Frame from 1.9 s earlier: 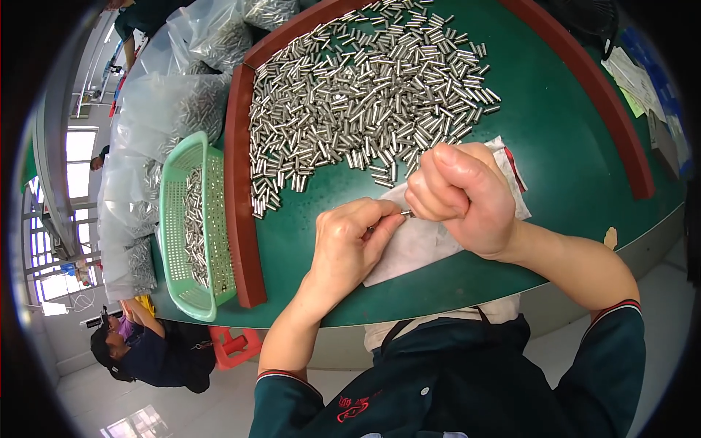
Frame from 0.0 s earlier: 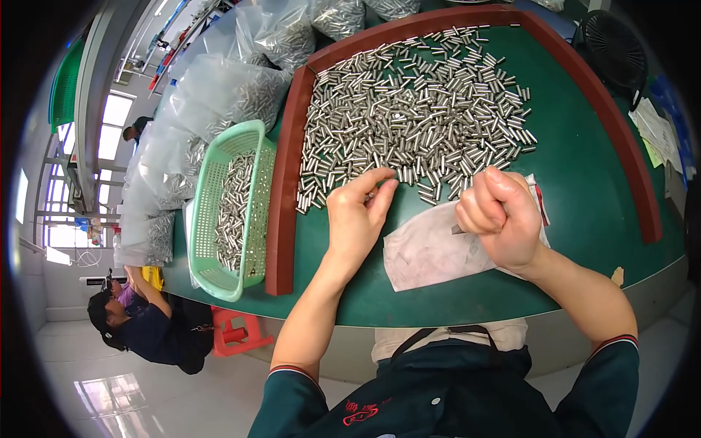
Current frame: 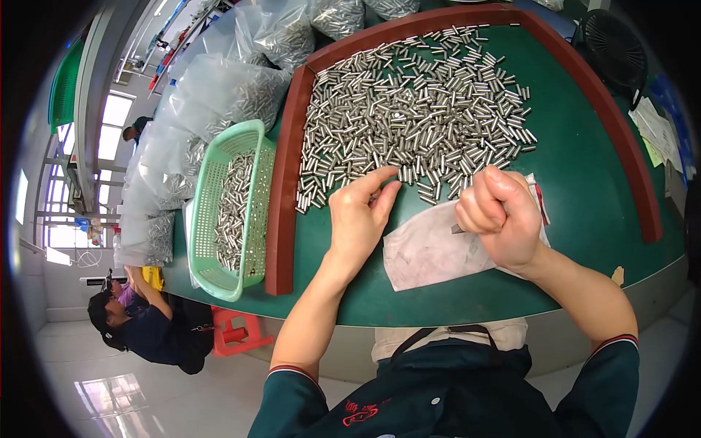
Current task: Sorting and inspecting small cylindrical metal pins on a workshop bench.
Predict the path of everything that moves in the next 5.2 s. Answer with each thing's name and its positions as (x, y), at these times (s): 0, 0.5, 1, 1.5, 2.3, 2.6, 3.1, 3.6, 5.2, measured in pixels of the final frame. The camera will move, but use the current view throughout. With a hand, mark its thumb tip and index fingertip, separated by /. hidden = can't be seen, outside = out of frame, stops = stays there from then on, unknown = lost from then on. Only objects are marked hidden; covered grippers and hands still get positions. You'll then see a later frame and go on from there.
small steel pin: hidden (400, 196) (444, 232) (443, 232) (442, 232) (443, 234) (432, 221) (390, 197) (399, 193)
left hand: (391, 184)/(389, 172) (392, 201)/(388, 195) (431, 237)/(428, 234) (430, 237)/(427, 234) (430, 240)/(428, 235) (430, 240)/(427, 236) (420, 226)/(417, 227) (381, 193)/(401, 188) (392, 193)/(405, 185)
right hand: (489, 166)/(503, 217) (486, 165)/(502, 219) (489, 168)/(503, 226) (487, 174)/(499, 228) (479, 185)/(496, 235) (486, 180)/(502, 231) (481, 187)/(498, 235) (481, 177)/(498, 230) (483, 182)/(500, 229)

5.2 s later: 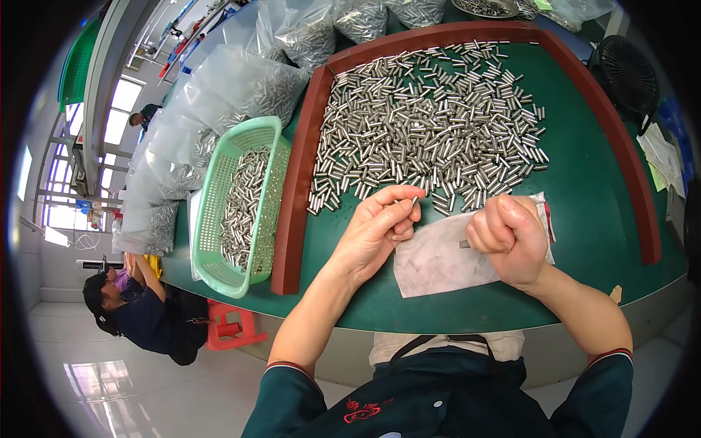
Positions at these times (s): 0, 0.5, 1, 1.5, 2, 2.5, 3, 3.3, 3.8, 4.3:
small steel pin: (414, 201) (395, 199) hidden hidden hidden hidden hidden hidden hidden hidden
left hand: (407, 202)/(420, 195) (388, 188)/(406, 191) (197, 194)/(188, 186) (356, 196)/(348, 197) (363, 199)/(354, 190) (391, 210)/(389, 200) (387, 204)/(377, 199) (385, 208)/(379, 204) (381, 210)/(376, 200) (376, 209)/(377, 207)

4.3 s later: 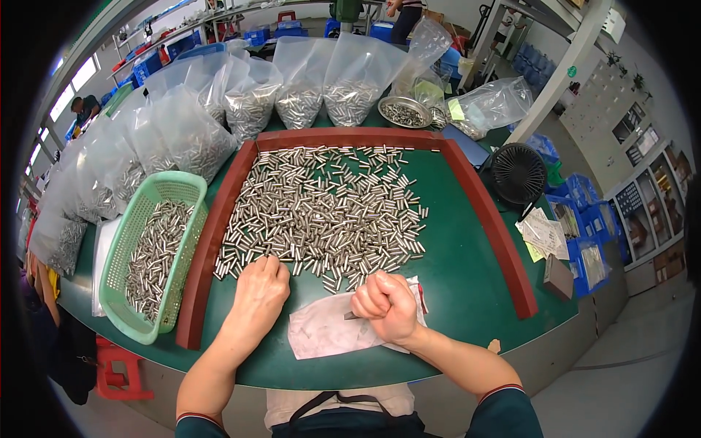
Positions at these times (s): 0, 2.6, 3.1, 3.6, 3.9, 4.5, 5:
small bunch of steel pins: hidden (295, 266) (291, 262) (294, 265) (332, 303) (332, 315) (335, 312)
left hand: (275, 283)/(276, 281) (294, 270)/(302, 267) (290, 265)/(298, 264) (291, 268)/(300, 268) (315, 309)/(328, 297) (324, 325)/(328, 311) (319, 323)/(328, 314)

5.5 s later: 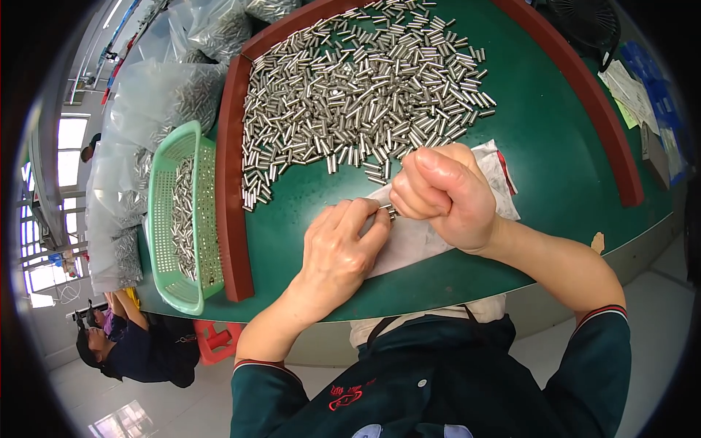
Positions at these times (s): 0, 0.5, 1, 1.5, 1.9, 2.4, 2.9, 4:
left hand: (371, 233)/(380, 217) (373, 232)/(380, 217) (370, 233)/(379, 219) (374, 227)/(380, 218) (373, 227)/(379, 219) (373, 229)/(380, 220) (377, 228)/(381, 219) (378, 218)/(375, 218)
right hand: (419, 148)/(448, 204) (419, 151)/(450, 207) (405, 165)/(440, 215) (416, 159)/(448, 208) (415, 154)/(447, 207) (411, 157)/(447, 207) (402, 172)/(435, 216) (413, 152)/(438, 198)

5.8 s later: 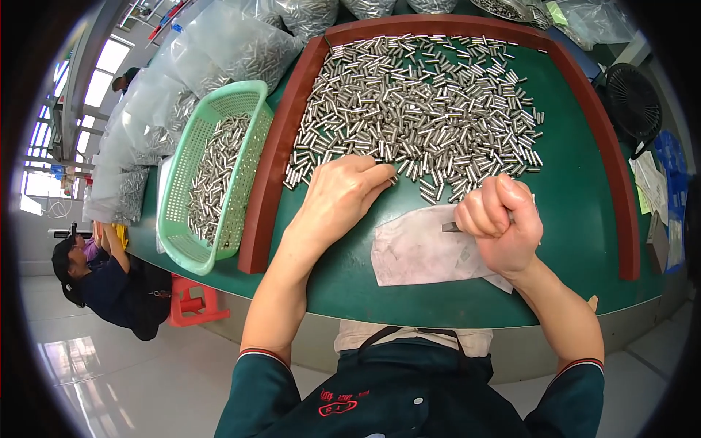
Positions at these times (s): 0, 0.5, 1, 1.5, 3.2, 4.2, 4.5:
small bunch of steel pins: (393, 180) (390, 177) (400, 179) (399, 176) (370, 180) hidden hidden
left hand: (384, 184)/(386, 174) (380, 185)/(380, 178) (395, 187)/(399, 177) (394, 182)/(397, 173) (357, 144)/(376, 164) (393, 185)/(394, 176) (391, 186)/(389, 180)

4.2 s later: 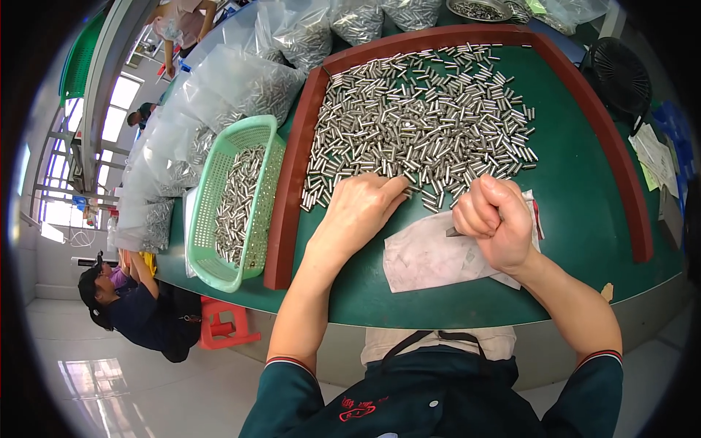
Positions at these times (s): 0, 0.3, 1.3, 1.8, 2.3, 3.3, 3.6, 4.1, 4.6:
small bunch of steel pins: (409, 193) (404, 192) (392, 180) (435, 244) stops
left hand: (398, 198)/(397, 190) (396, 200)/(394, 194) (391, 187)/(391, 176) (428, 254)/(427, 244) stops

